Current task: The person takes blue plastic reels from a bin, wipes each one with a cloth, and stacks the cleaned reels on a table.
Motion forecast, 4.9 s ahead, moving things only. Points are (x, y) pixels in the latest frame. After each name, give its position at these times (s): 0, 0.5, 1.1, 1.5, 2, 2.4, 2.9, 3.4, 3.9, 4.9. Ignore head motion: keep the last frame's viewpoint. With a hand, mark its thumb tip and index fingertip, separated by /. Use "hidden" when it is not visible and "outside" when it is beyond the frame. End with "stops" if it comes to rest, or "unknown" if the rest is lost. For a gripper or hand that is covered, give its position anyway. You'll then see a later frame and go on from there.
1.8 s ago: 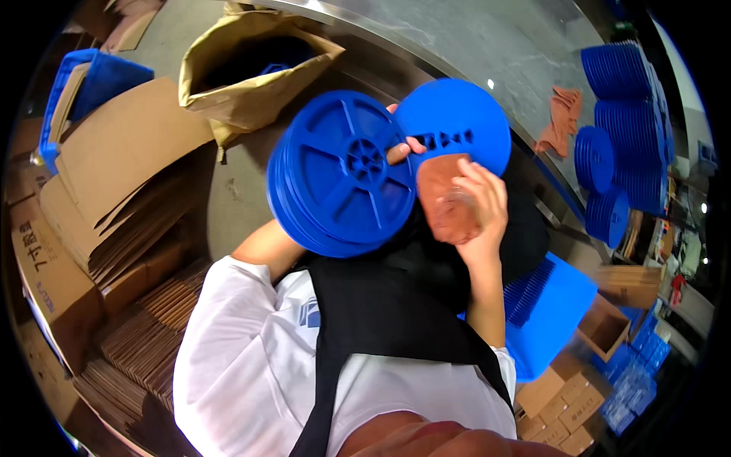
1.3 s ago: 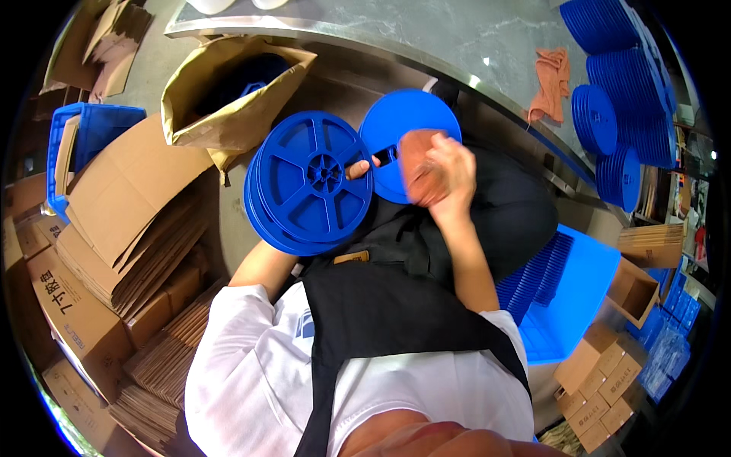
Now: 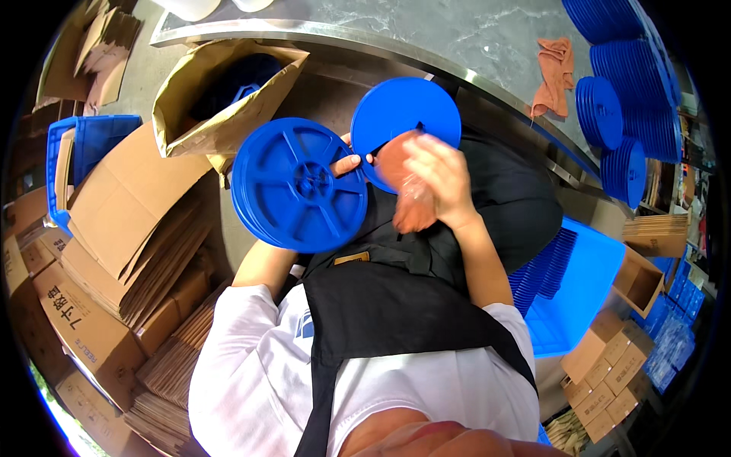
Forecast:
stack of blue plastic reels: (308, 183) (319, 176) (329, 200) (309, 184) (310, 185) (302, 185) (321, 169) (297, 159) outside outside
orange cloth wiping pad: (407, 174) (501, 140) (317, 128) (472, 134) (435, 102) (415, 171) (401, 142) (386, 154) (499, 161) (587, 149)
left hand: (336, 138)/(352, 114) (344, 142)/(362, 119) (345, 147)/(364, 120) (312, 149)/(348, 134) (322, 143)/(353, 128) (319, 146)/(349, 129) (353, 142)/(376, 124) (335, 130)/(348, 103) outside (563, 74)/(552, 76)
right hand: (419, 173)/(415, 164) (497, 135)/(494, 121) (315, 139)/(317, 99) (460, 141)/(471, 128) (429, 110)/(442, 89) (423, 168)/(418, 156) (392, 148)/(407, 128) (381, 160)/(386, 130) (496, 166)/(489, 143) (594, 162)/(596, 145)

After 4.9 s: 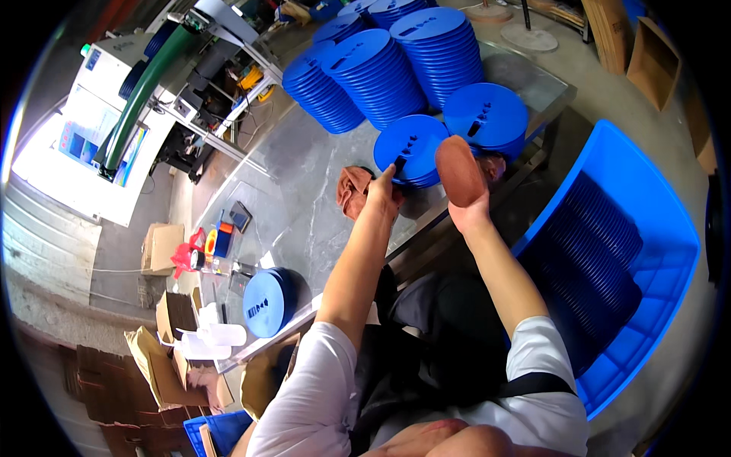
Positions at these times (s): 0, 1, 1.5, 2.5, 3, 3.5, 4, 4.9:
stack of blue plastic reels: (411, 150) (402, 217) (319, 370) (307, 379) (313, 375) (321, 372) (332, 353) (332, 361)
orange cloth wiping pad: (463, 171) (468, 198) (398, 348) (348, 372) (343, 403) (328, 354) (356, 382) (395, 301)
left hand: (394, 164)/(397, 173) (393, 237)/(365, 228) (311, 392)/(323, 375) (322, 397)/(316, 379) (318, 397)/(322, 373) (340, 382)/(328, 360) (337, 378)/(324, 357) (346, 376)/(325, 353)
right hand: (478, 165)/(464, 153) (483, 193)/(461, 185) (407, 341)/(389, 335) (354, 369)/(335, 361) (349, 393)/(333, 390) (337, 352)/(318, 347) (363, 374)/(346, 375) (388, 308)/(388, 293)

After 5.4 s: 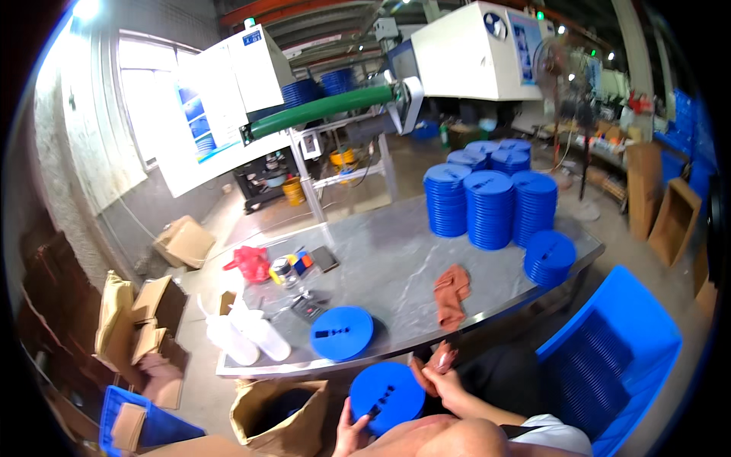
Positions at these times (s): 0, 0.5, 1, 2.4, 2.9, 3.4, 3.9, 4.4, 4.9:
stack of blue plastic reels: (386, 398) (388, 401) (392, 398) (389, 409) (388, 401) (387, 399) (383, 414) (371, 412) (386, 407)
orange cloth wiping pad: (431, 367) (433, 373) (404, 383) (387, 378) (423, 383) (446, 354) (408, 380) (408, 372) (393, 430)
single blue plastic reel: hidden hidden hidden hidden (402, 395) (400, 392) (360, 388) (326, 398) (301, 404)
left hand: (370, 417)/(352, 394) (371, 420)/(353, 400) (385, 408)/(366, 388) (378, 424)/(360, 406) (374, 424)/(360, 408) (375, 425)/(361, 410) (371, 424)/(357, 408) (355, 431)/(346, 414) (371, 428)/(356, 414)
right hand: (425, 371)/(426, 371) (426, 375)/(429, 368) (386, 397)/(388, 375) (392, 383)/(385, 363) (425, 382)/(417, 372) (445, 348)/(440, 348) (410, 384)/(392, 355) (400, 373)/(393, 359) (401, 430)/(388, 416)

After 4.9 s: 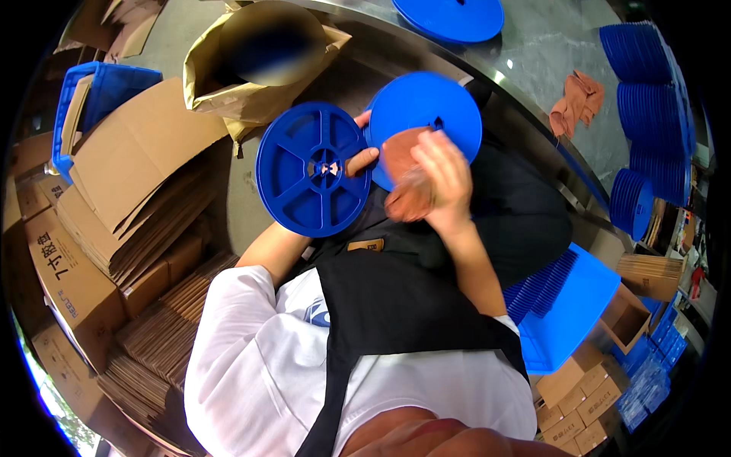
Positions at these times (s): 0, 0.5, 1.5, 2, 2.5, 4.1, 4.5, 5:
stack of blue plastic reels: (420, 133) (418, 124) hidden hidden hidden (373, 143) hidden hidden
orange cloth wiping pad: (408, 171) (372, 159) (353, 209) (444, 166) (442, 158) (528, 139) (321, 163) (486, 146)
single blue plastic reel: (314, 59) (274, 52) stops
left hand: (383, 148)/(374, 110) (353, 149)/(365, 112) unknown
right hand: (415, 176)/(419, 152) (396, 159)/(382, 134) (356, 200)/(354, 176) (444, 166)/(452, 146) (445, 161)/(453, 140) (519, 123)/(504, 102) (332, 159)/(327, 130) (481, 143)/(498, 137)

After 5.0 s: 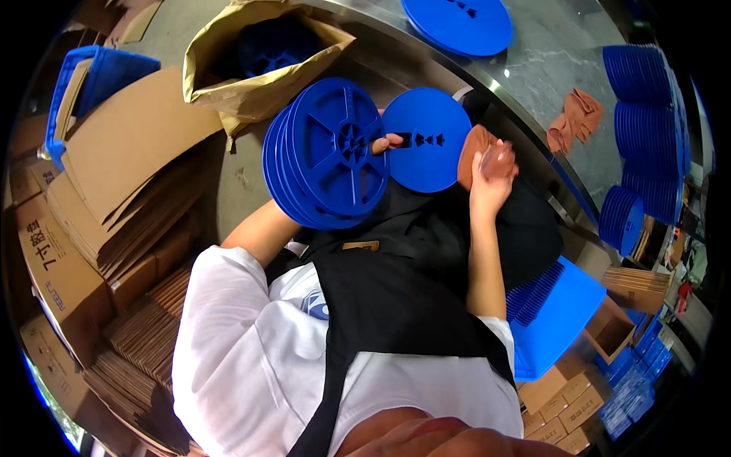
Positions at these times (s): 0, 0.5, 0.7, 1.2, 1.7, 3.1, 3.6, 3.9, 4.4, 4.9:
stack of blue plastic reels: hidden hidden hidden hidden (346, 145) outside stops
orange cloth wiping pad: (482, 158) (470, 130) (376, 141) (494, 160) (402, 224) (506, 146) (537, 62) (482, 135) (363, 84) (347, 100)
white squeeze bottle: hidden hidden hidden hidden hidden outside outside outside (293, 148) (314, 158)
right hand: (477, 155)/(494, 149) (457, 134)/(477, 118) (399, 149)/(399, 125) (488, 155)/(494, 143) (385, 221)/(399, 195) (523, 148)/(512, 120) (553, 78)/(544, 55) (504, 145)/(485, 116) (376, 76)/(357, 70) (353, 88)/(344, 92)

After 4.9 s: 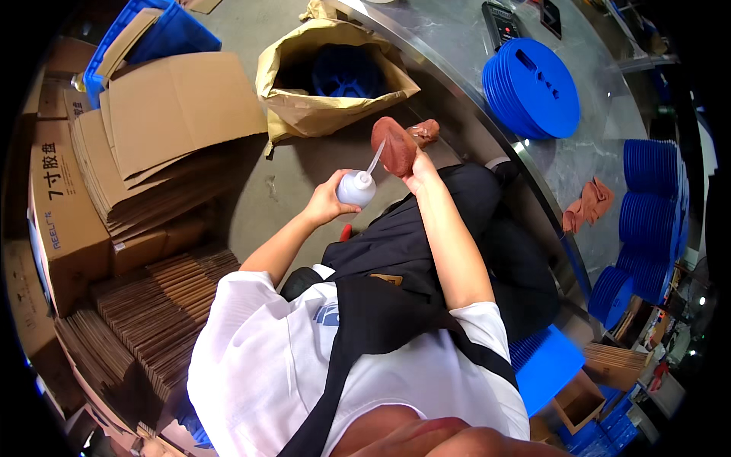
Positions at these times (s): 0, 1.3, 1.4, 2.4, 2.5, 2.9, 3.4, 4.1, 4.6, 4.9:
stack of blue plastic reels: (617, 299) (617, 299) (617, 299) (617, 299) (611, 297) (606, 244) (598, 210) (507, 200) (468, 190) (468, 194)
short stack of blue plastic reels: (600, 294) (600, 294) (600, 294) (600, 294) (593, 292) (584, 249) (576, 224) (602, 244) stops
orange cloth wiping pad: (397, 144) (410, 144) (436, 167) (599, 336) (603, 326) (601, 286) (582, 276) (532, 250) (507, 221) (517, 215)
white squeeze bottle: (355, 189) (347, 163) (360, 98) (452, 3) stops
left hand: (360, 213)/(354, 175) (360, 185)/(346, 137) (373, 123)/(345, 73) (548, 223)/(581, 227) (564, 249)/(591, 249) (612, 217)/(607, 209) (607, 193)/(599, 191) (484, 183)/(485, 163) (433, 190)/(427, 146) (437, 199)/(431, 158)
right hand: (407, 135)/(396, 136) (422, 138)/(406, 131) (448, 162)/(426, 149) (597, 342)/(603, 329) (601, 333)/(607, 320) (600, 297)/(604, 276) unknown

